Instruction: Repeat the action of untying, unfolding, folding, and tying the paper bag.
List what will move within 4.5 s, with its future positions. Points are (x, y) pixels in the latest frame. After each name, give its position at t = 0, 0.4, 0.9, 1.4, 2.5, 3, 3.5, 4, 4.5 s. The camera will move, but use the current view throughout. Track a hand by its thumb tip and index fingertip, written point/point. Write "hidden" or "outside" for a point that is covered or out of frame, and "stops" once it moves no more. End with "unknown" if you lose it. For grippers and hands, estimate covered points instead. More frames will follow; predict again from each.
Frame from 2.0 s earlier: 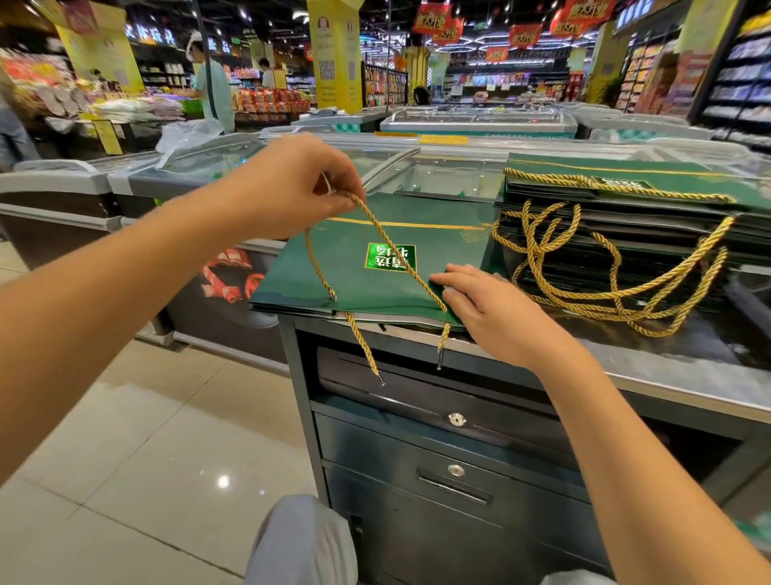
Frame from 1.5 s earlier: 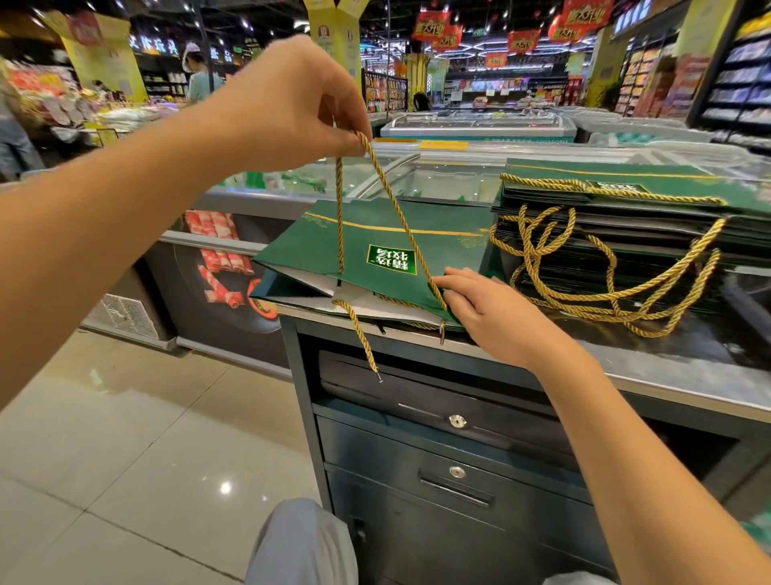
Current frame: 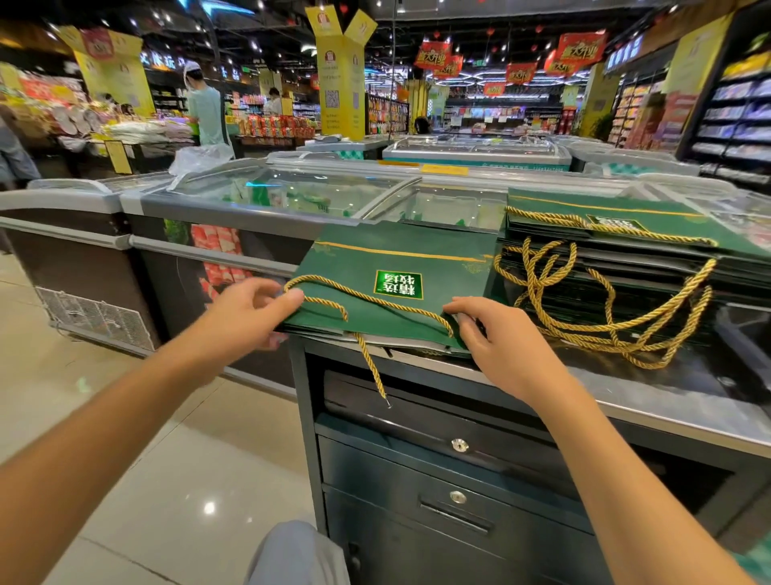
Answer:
green paper gift bag with gold rope handles: (395, 282) (387, 276) (354, 180) (388, 200) (386, 291) (393, 293) (392, 308) (394, 300) (400, 299)
left hand: (302, 294)/(295, 295) (285, 303)/(301, 297) (277, 265)/(304, 265) (333, 322)/(320, 293) (297, 304)/(290, 281) (385, 292)/(390, 274) (382, 289)/(393, 288) (381, 290)/(389, 277) (379, 292)/(388, 285)
right hand: (465, 315)/(445, 306) (358, 357)/(362, 287) (422, 228)/(400, 196) (432, 204)/(424, 190) (385, 329)/(379, 311) (397, 310)/(395, 310) (378, 294)/(379, 296) (373, 217)/(372, 217) (397, 217)/(396, 221)

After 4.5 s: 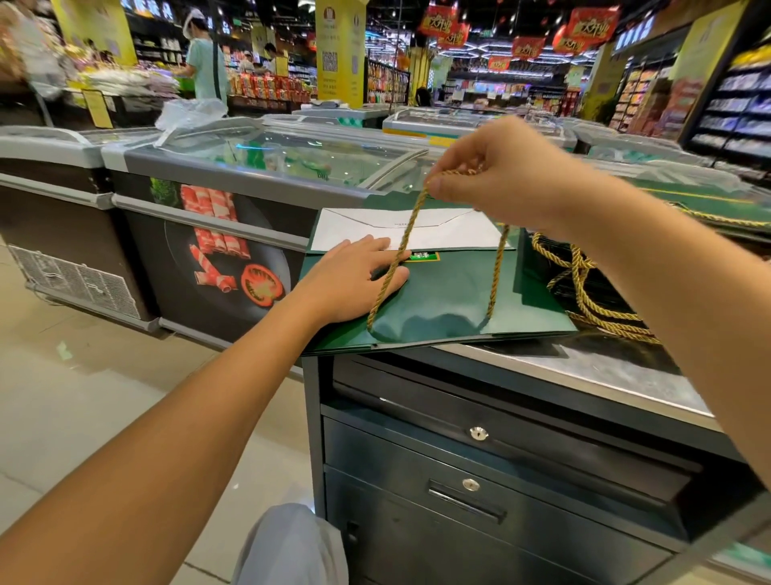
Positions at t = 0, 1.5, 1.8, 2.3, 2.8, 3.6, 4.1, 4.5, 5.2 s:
green paper gift bag with gold rope handles: (428, 275) (427, 110) (456, 121) (452, 128) (446, 154) (645, 103) (687, 168) (681, 179) (668, 189)
left hand: (402, 267)/(410, 260) (312, 241)/(336, 232) (366, 247)/(354, 219) (370, 252)/(341, 183) (316, 204)/(302, 136) (555, 114)/(537, 81) (611, 167)/(591, 144) (617, 131)/(593, 118) (634, 219)/(625, 198)
right hand: (437, 180)/(433, 185) (512, 129)/(493, 80) (596, 79)/(563, 71) (556, 158)/(570, 121) (579, 185)/(611, 113) outside outside outside (646, 224)/(653, 204)

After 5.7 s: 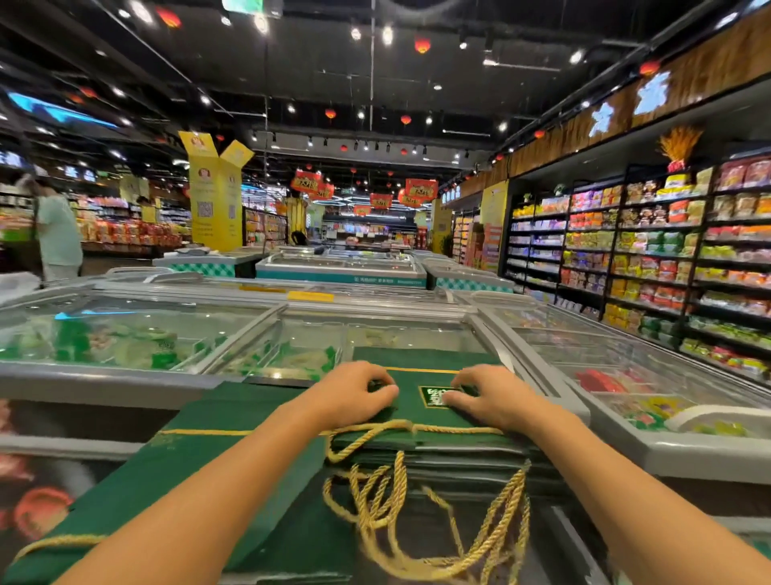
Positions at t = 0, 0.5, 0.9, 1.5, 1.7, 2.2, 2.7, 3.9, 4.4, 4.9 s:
green paper gift bag with gold rope handles: (199, 482) (199, 482) (216, 484) (175, 547) (175, 552) (182, 545) (183, 544) (176, 547) (180, 550) (179, 558)
left hand: (399, 386)/(400, 385) (147, 522)/(164, 490) (79, 583)/(104, 540) outside outside outside outside outside outside outside
right hand: (437, 391)/(449, 387) (212, 516)/(223, 467) (244, 580)/(243, 528) outside outside outside outside outside outside outside

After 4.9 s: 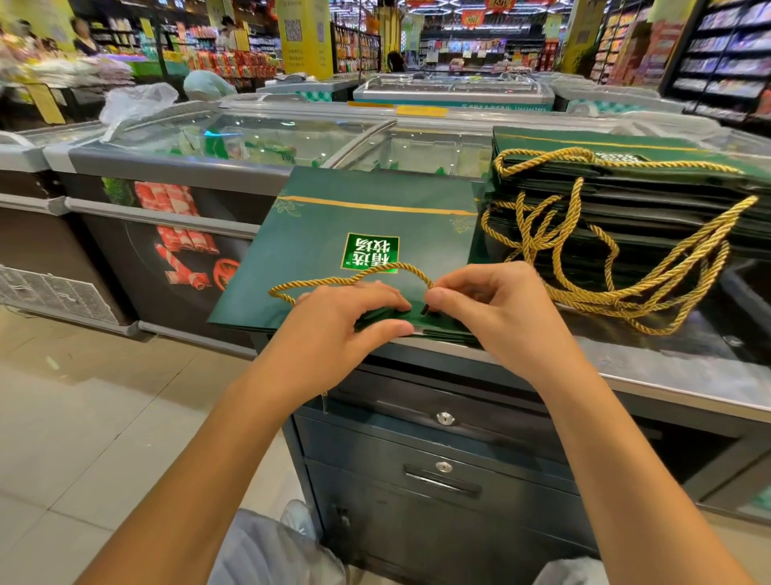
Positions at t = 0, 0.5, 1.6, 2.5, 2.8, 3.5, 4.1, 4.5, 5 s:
green paper gift bag with gold rope handles: (365, 251) (366, 258) (377, 258) (376, 251) (375, 244) (379, 259) (374, 242) (378, 244) (381, 242)
left hand: (413, 323)/(411, 305) (410, 290)/(412, 296) (423, 324)/(419, 333) (295, 282)/(295, 265) (306, 278)/(298, 275) (310, 260)/(328, 232) (310, 259)/(328, 233) (310, 261)/(327, 236) (299, 263)/(282, 241)
right hand: (432, 293)/(429, 297) (436, 296)/(424, 299) (449, 294)/(430, 288) (429, 322)/(423, 301) (357, 310)/(364, 281) (332, 237)/(350, 251) (348, 106)/(366, 130) (382, 129)/(387, 140) (327, 312)/(339, 259)

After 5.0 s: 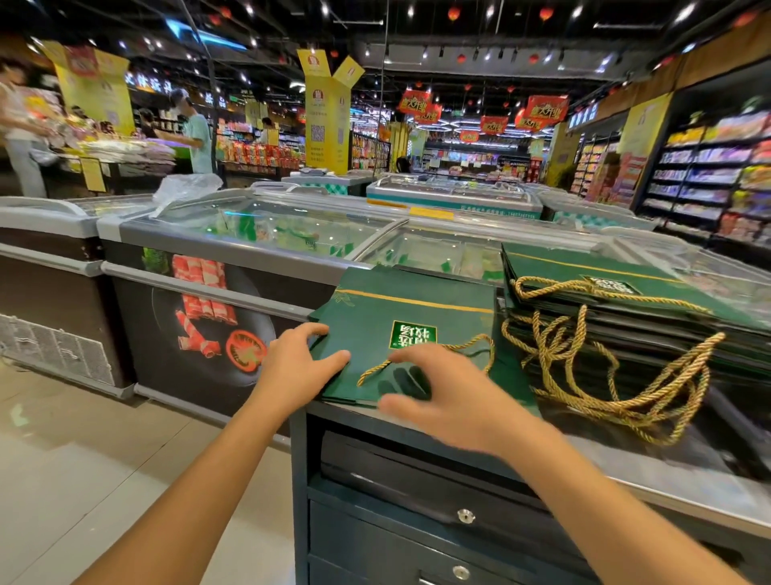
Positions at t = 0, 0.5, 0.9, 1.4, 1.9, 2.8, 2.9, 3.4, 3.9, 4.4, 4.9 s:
green paper gift bag with gold rope handles: (413, 337) (397, 270) (500, 207) (403, 277) (382, 349) (417, 359) (416, 363) (421, 371) (426, 370) (403, 358) (416, 332)
left hand: (342, 350)/(326, 328) (322, 262)/(340, 259) (403, 345)/(391, 344) (302, 339)/(301, 299) (273, 357)/(279, 334) (377, 356)/(388, 332) (375, 357)/(388, 332) (373, 358)/(388, 335) (379, 362)/(385, 339) (311, 371)/(301, 350) (287, 311)/(306, 304)
right hand: (375, 400)/(382, 352) (433, 316)/(412, 261) (527, 226)/(510, 219) (444, 308)/(452, 296) (462, 374)/(485, 364) (416, 366)/(406, 356) (411, 359)/(406, 355) (413, 301)/(414, 306) (419, 285)/(418, 289) (393, 404)/(382, 356) (398, 370)/(378, 316)

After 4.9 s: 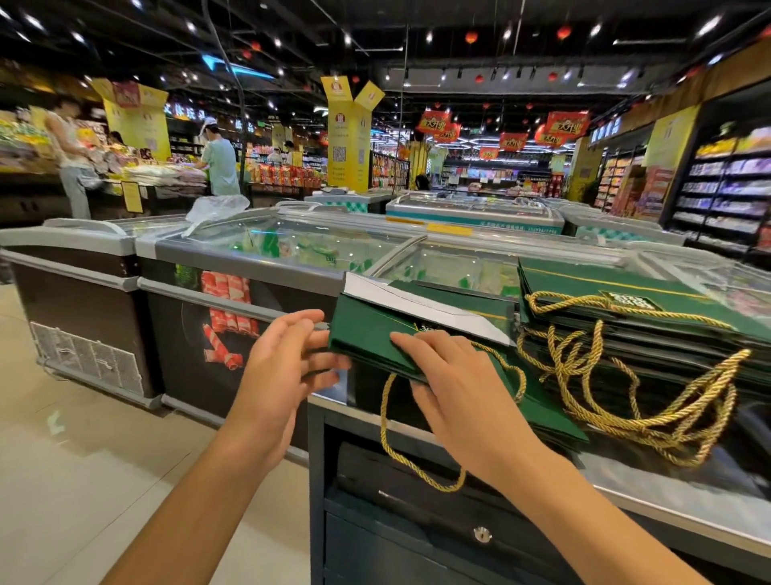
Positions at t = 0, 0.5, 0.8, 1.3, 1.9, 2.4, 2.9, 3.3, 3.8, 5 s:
green paper gift bag with gold rope handles: (428, 344) (474, 260) (474, 272) (459, 266) (609, 222) (647, 280) (639, 295) stops
left hand: (307, 324)/(325, 317) (388, 379)/(383, 367) (427, 387)/(388, 347) (359, 336)/(346, 278) (527, 230)/(511, 203) (577, 277)/(551, 258) (620, 251)/(603, 224) (627, 318)/(610, 295) (625, 327)/(609, 301) (368, 345)/(372, 328)
right hand: (412, 382)/(393, 329) (542, 237)/(523, 238) (551, 265)/(550, 250) (569, 290)/(599, 233) (737, 243)/(736, 227) outside/(762, 292) (695, 274)/(696, 256) (635, 316)/(637, 298) (631, 328)/(635, 305) (445, 359)/(453, 354)

